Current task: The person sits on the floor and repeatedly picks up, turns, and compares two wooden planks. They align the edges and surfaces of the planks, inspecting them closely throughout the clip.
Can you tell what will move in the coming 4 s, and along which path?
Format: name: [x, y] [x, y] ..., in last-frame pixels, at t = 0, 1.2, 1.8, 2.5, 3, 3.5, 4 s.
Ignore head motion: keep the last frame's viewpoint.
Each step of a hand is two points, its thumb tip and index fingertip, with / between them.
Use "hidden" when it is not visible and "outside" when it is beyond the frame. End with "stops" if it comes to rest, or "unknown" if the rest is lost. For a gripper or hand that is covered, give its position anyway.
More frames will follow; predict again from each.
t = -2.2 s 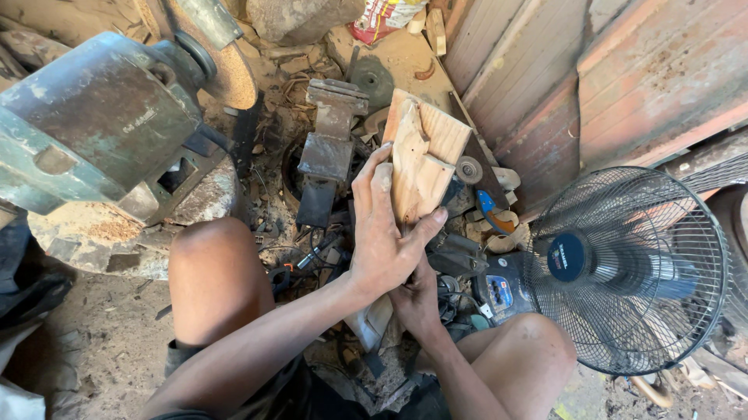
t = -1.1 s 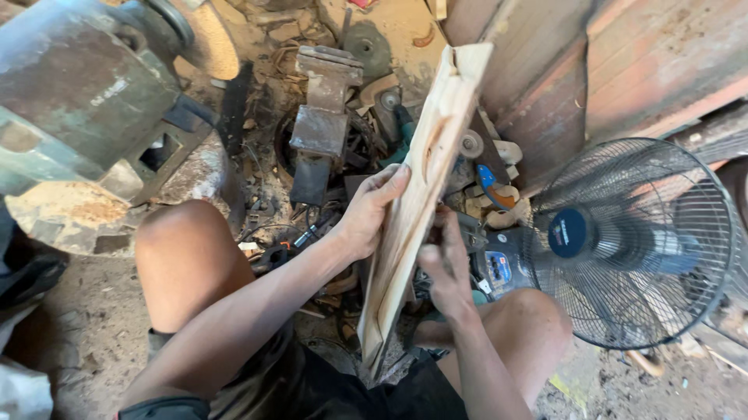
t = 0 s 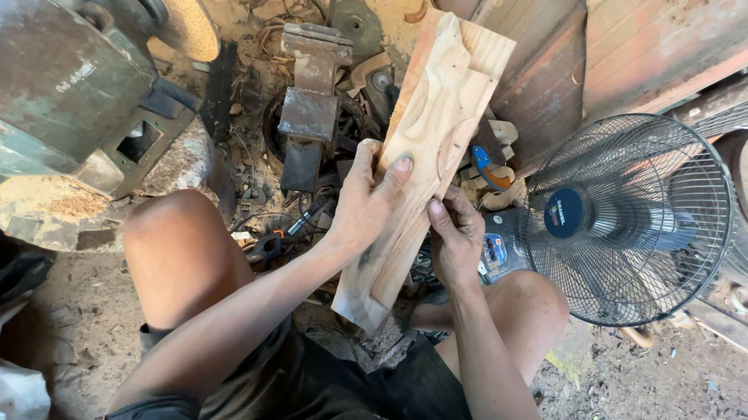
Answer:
carved wooden piece with curved tip: [421, 169] [387, 135] [398, 115] [397, 110] [405, 116] [492, 131] [568, 203]
flat rectangular wooden plank: [425, 177] [385, 141] [395, 122] [394, 120] [396, 126] [382, 113] [403, 128]
left hand: [406, 160]/[397, 153] [376, 116]/[372, 109] [392, 123]/[384, 106] [391, 123]/[382, 104] [388, 124]/[392, 122] [349, 98]/[367, 94] [361, 139]/[361, 132]
right hand: [434, 204]/[430, 189] [405, 222]/[433, 175] [363, 236]/[420, 184] [363, 236]/[418, 184] [360, 231]/[422, 181] [426, 208]/[461, 161] [464, 197]/[495, 157]

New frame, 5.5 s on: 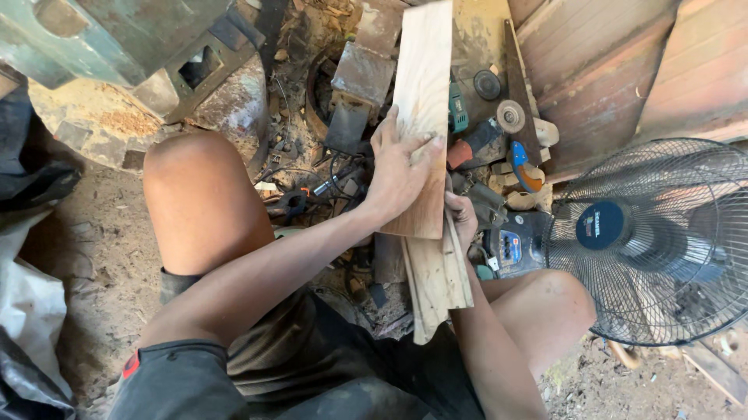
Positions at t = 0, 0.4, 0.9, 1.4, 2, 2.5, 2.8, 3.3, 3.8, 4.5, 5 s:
carved wooden piece with curved tip: [437, 257] [404, 246] [457, 145] [448, 148] [448, 140] [451, 133] [447, 144] [441, 164] [434, 184] [507, 139] [431, 182]
flat rectangular wooden plank: [421, 128] [402, 112] [438, 137] [430, 140] [433, 135] [445, 131] [473, 121] [479, 128] [474, 113] [452, 109] [438, 111]
left hand: [440, 150]/[430, 135] [428, 136]/[398, 105] [424, 171]/[433, 129] [422, 165]/[435, 141] [424, 158]/[435, 134] [446, 179]/[442, 132] [463, 209]/[470, 152] [465, 208]/[450, 141] [455, 193]/[449, 137] [423, 161]/[427, 129] [491, 166]/[486, 119]
right hand: [450, 195]/[426, 172] [421, 188]/[408, 166] [462, 134]/[473, 115] [447, 125]/[463, 112] [447, 117]/[464, 107] [466, 121]/[462, 108] [470, 137]/[451, 120] [480, 146]/[464, 125] [486, 143]/[482, 112] [525, 165]/[503, 144] [435, 145]/[456, 130]

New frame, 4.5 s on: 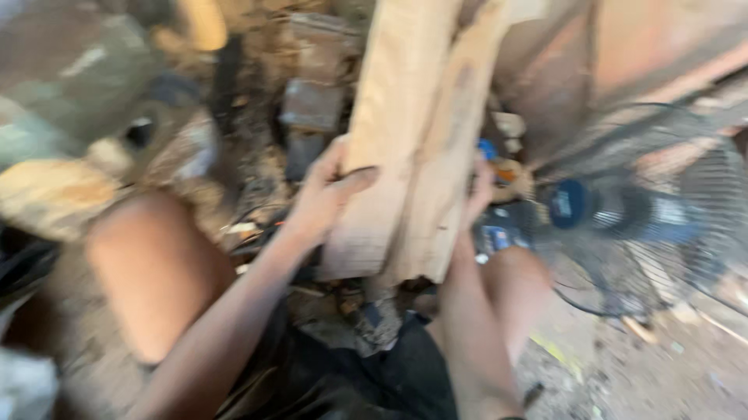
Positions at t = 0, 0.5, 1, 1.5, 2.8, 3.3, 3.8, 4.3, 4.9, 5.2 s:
carved wooden piece with curved tip: [453, 140] [386, 195] [388, 187] [386, 130] [365, 118] [363, 109] [360, 108] [363, 106] [399, 81] [409, 68]
flat rectangular wooden plank: [388, 123] [378, 127] [369, 131] [360, 134] [356, 124] [355, 116] [356, 113] [356, 112] [383, 83] [394, 67]
left hand: [371, 177]/[370, 145] [433, 169]/[420, 126] [429, 156]/[425, 138] [369, 131]/[364, 114] [366, 123]/[354, 97] [357, 116]/[357, 95] [356, 115]/[351, 88] [354, 113]/[350, 83] [397, 152]/[385, 115] [403, 159]/[391, 123]
right hand: [475, 161]/[451, 146] [386, 159]/[407, 140] [388, 180]/[412, 142] [446, 166]/[414, 143] [439, 181]/[407, 156] [400, 240]/[400, 173] [396, 244]/[398, 180] [394, 249]/[398, 184] [379, 216]/[420, 151] [374, 212]/[417, 151]

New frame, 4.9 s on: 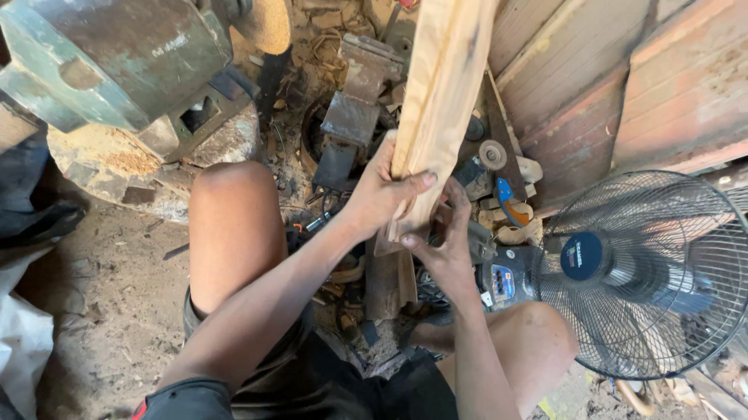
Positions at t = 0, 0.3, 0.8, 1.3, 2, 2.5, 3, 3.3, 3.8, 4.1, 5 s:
carved wooden piece with curved tip: [444, 111] [456, 100] [446, 101] [439, 98] [390, 128] [384, 123] [388, 122] [387, 123] [388, 126] [384, 125] [392, 124]
flat rectangular wooden plank: [428, 111] [441, 98] [434, 97] [427, 98] [383, 134] [380, 128] [383, 129] [382, 129] [384, 132] [380, 131] [388, 130]
left hand: [431, 178]/[424, 141] [434, 187]/[428, 150] [432, 185]/[424, 148] [423, 179]/[418, 135] [384, 135]/[386, 113] [386, 127]/[384, 106] [385, 125]/[385, 106] [384, 125]/[385, 106] [384, 128]/[384, 107] [381, 127]/[380, 106] [386, 135]/[386, 113]
right hand: [400, 239]/[451, 181] [394, 234]/[447, 181] [386, 231]/[445, 181] [389, 224]/[445, 182] [456, 226]/[432, 198] [417, 250]/[425, 225] [413, 248]/[423, 230] [411, 250]/[422, 232] [407, 253]/[419, 234] [407, 251]/[418, 231] [391, 261]/[418, 196]

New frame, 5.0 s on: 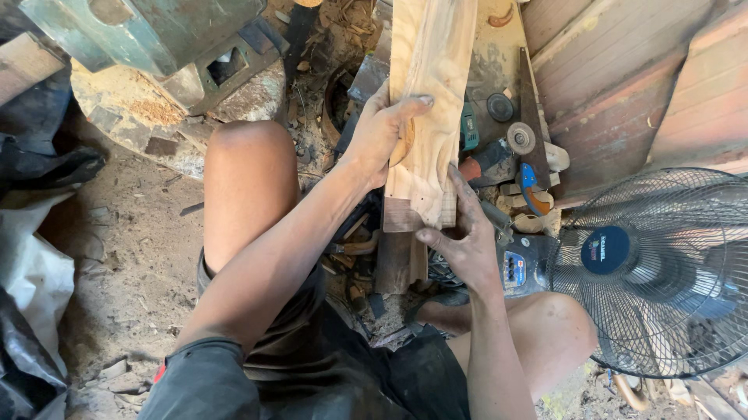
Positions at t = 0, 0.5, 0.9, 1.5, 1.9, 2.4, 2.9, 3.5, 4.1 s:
carved wooden piece with curved tip: [432, 91] [431, 92] [431, 93] [439, 95] [502, 105] [466, 111] [540, 163] [508, 177] [510, 193]
flat rectangular wooden plank: [428, 97] [427, 98] [426, 99] [433, 101] [487, 101] [476, 113] [529, 169] [510, 186] [518, 204]
left hand: [425, 102]/[426, 79] [422, 104]/[427, 79] [419, 106]/[428, 83] [436, 116]/[437, 83] [462, 183]/[468, 147] [432, 206]/[430, 183] [446, 198]/[446, 168] [456, 215]/[467, 193] [462, 226]/[471, 195]
right hand: [416, 235]/[450, 171] [421, 232]/[451, 173] [420, 233]/[451, 173] [429, 227]/[472, 167] [460, 201]/[481, 161] [458, 201]/[474, 167] [484, 178]/[470, 158] [581, 153]/[642, 121] [579, 160]/[628, 127]

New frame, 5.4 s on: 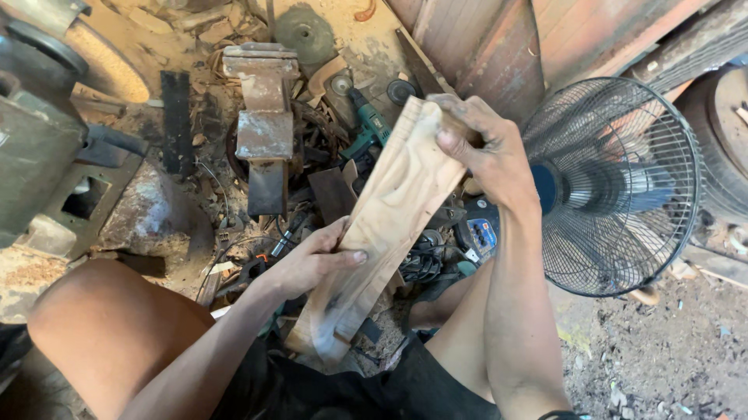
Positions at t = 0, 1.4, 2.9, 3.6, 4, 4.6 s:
carved wooden piece with curved tip: [388, 222] [315, 160] [311, 139] [314, 139] [312, 137] [338, 126]
flat rectangular wooden plank: [386, 229] [314, 168] [320, 146] [319, 147] [324, 144] [350, 132]
left hand: [366, 257]/[379, 226] [305, 156]/[308, 137] [308, 133]/[297, 108] [305, 137]/[294, 109] [303, 138]/[302, 109] [365, 153]/[261, 84]
right hand: [441, 136]/[440, 101] [374, 199]/[353, 189] [393, 268]/[407, 252] [394, 271]/[411, 260] [388, 278]/[403, 243] [369, 272]/[373, 258]

